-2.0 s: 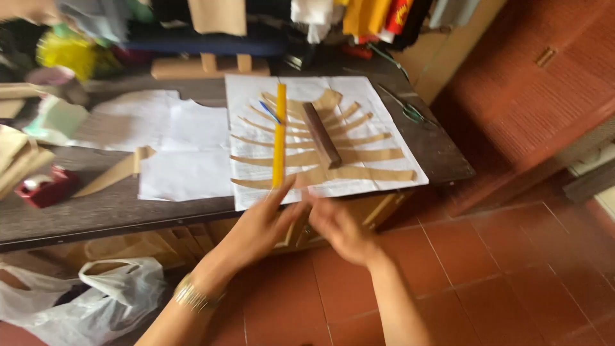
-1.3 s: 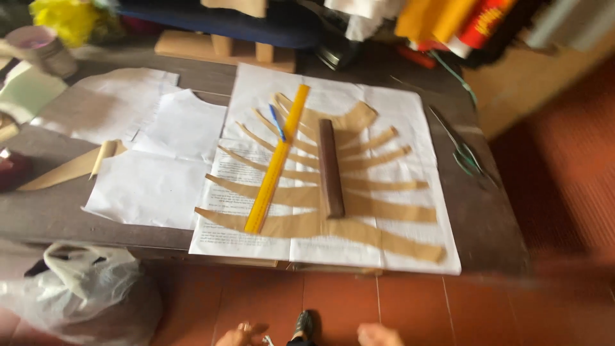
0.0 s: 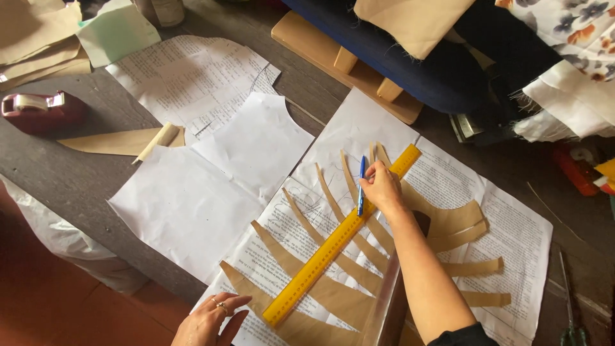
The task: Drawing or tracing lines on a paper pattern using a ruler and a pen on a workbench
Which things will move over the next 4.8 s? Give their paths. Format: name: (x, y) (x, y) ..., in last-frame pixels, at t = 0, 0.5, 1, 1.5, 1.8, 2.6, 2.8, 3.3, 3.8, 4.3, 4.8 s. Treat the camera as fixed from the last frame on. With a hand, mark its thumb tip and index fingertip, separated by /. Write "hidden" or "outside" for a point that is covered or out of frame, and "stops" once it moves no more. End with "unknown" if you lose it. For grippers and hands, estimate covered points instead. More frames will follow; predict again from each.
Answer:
blue ballpoint pen: (362, 185) (379, 174) (450, 153) (436, 154) (424, 161) (433, 230) (444, 230) (426, 223) (414, 220) stops
left hand: (244, 313)/(252, 298) (259, 317)/(266, 302) (329, 237)/(331, 223) (365, 246)/(377, 224) (371, 297)/(372, 281) (334, 296)/(340, 278) (335, 294)/(342, 274) (374, 261)/(378, 229) (382, 259)/(378, 223) (381, 261)/(377, 230) (382, 262)/(379, 230)
right hand: (360, 180)/(367, 177) (379, 173)/(385, 161) (436, 154)/(435, 143) (429, 153)/(414, 152) (412, 161)/(404, 157) (419, 228)/(411, 223) (428, 228)/(423, 221) (416, 221)/(409, 218) (407, 217)/(401, 217) (401, 218)/(396, 214) (401, 217)/(396, 215)

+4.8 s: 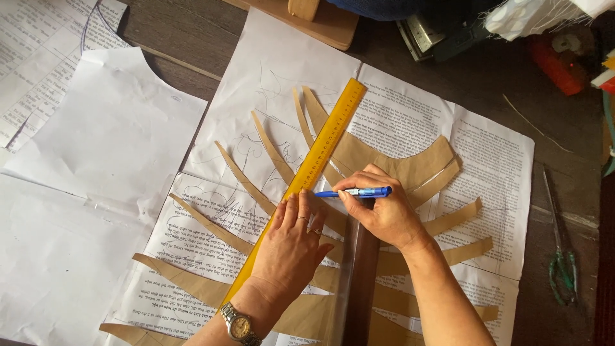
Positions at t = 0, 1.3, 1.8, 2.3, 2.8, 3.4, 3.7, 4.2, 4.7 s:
blue ballpoint pen: (353, 193) (366, 198) (367, 196) (377, 178) (376, 175) (366, 173) (364, 175) (366, 177) (372, 179)
left hand: (333, 248)/(323, 207) (333, 249)/(323, 207) (333, 248)/(320, 209) (324, 230)/(314, 197) (302, 197)/(312, 194) (308, 190)/(319, 177) (306, 192)/(323, 175) (304, 194)/(321, 177) (303, 202)/(320, 183)
right hand: (340, 195)/(335, 192) (350, 198)/(347, 201) (355, 200)/(357, 205) (365, 176)/(358, 173) (364, 175)/(359, 170) (356, 175)/(350, 169) (355, 175)/(349, 170) (357, 178)/(351, 174) (363, 181)/(358, 178)

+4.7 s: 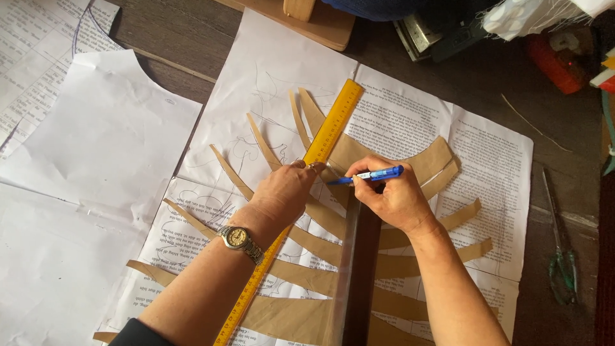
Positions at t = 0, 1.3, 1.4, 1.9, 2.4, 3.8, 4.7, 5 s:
blue ballpoint pen: (365, 177) (365, 179) (365, 180) (377, 158) (325, 148) (278, 96) stops
left hand: (297, 200)/(314, 181) (298, 195)/(315, 178) (298, 195)/(316, 178) (295, 196)/(307, 188) (256, 181)/(267, 165) (261, 167)/(261, 142) stops
right hand: (357, 179)/(351, 176) (355, 187)/(353, 190) (354, 187)/(354, 191) (362, 159)/(351, 157) (311, 151)/(304, 145) (260, 112)/(254, 106) (260, 107)/(254, 103) (260, 105)/(255, 100)

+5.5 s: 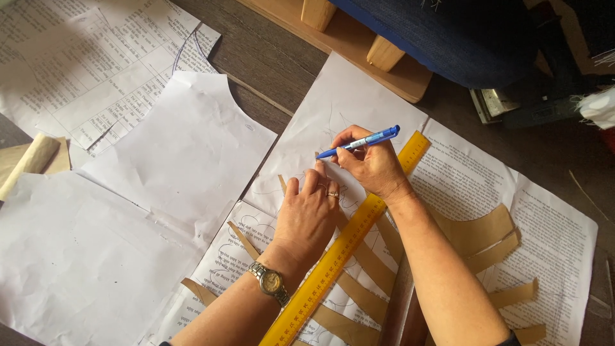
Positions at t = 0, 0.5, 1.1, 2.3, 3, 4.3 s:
blue ballpoint pen: (358, 143) (358, 142) (358, 141) (360, 144) (361, 145) (373, 178)
left hand: (324, 210)/(329, 183) (322, 210)/(329, 182) (323, 210)/(330, 182) (317, 209)/(324, 179) (334, 213)/(324, 177) (335, 217)/(321, 178)
right hand: (336, 153)/(332, 147) (337, 150)/(333, 143) (337, 149)/(334, 143) (338, 151)/(335, 144) (341, 153)/(337, 147) (353, 189)/(349, 183)

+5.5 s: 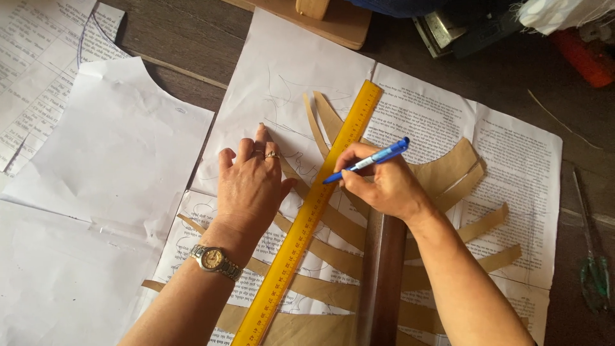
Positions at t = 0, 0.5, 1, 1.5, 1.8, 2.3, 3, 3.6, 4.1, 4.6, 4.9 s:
blue ballpoint pen: (366, 161) (367, 180) (394, 133) (394, 139) (397, 147) (390, 162) (392, 166) (387, 162) stops
left hand: (292, 186)/(271, 148) (296, 188)/(272, 148) (291, 174)/(280, 150) (328, 208)/(329, 192) (328, 211)/(333, 181) (331, 223)/(344, 198) (328, 219)/(344, 181) (336, 223)/(336, 206) (337, 223)/(337, 205) (341, 223)/(339, 203) (343, 223)/(341, 203)
right hand: (343, 176)/(337, 175) (349, 192)/(342, 190) (365, 137)/(359, 129) (369, 146)/(364, 141) (375, 159)/(370, 158) (369, 170)/(365, 170) (374, 177)/(368, 176) (371, 181)/(372, 182) (367, 181)/(373, 183) (367, 181)/(374, 183) (363, 176)/(371, 177)

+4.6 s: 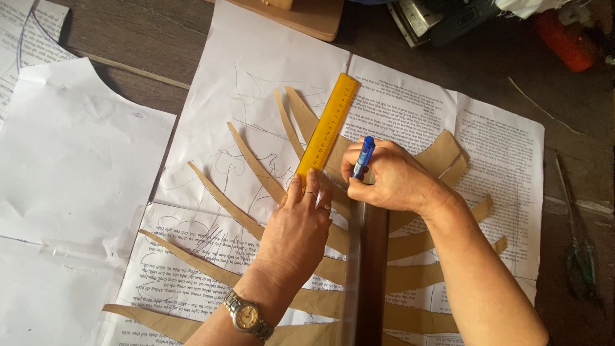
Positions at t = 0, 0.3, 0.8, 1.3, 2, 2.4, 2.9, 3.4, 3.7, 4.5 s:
blue ballpoint pen: (362, 161) (360, 158) (350, 148) (353, 147) (360, 149) (362, 138) (333, 130) (331, 129) (331, 127) (330, 117)
left hand: (322, 225)/(320, 205) (324, 225)/(322, 204) (322, 226)/(321, 205) (320, 228)/(323, 200) (295, 219)/(312, 185) (311, 215)/(315, 191) (323, 211)/(323, 174) (325, 213)/(325, 180) (324, 213)/(324, 177) (325, 214)/(325, 183)
right hand: (345, 181)/(353, 183) (341, 176)/(349, 177) (333, 162)/(334, 163) (335, 158)/(332, 157) (338, 166)/(333, 167) (336, 154)/(331, 152) (317, 147)/(313, 146) (315, 148)/(311, 147) (314, 145)/(310, 143) (311, 127)/(308, 127)

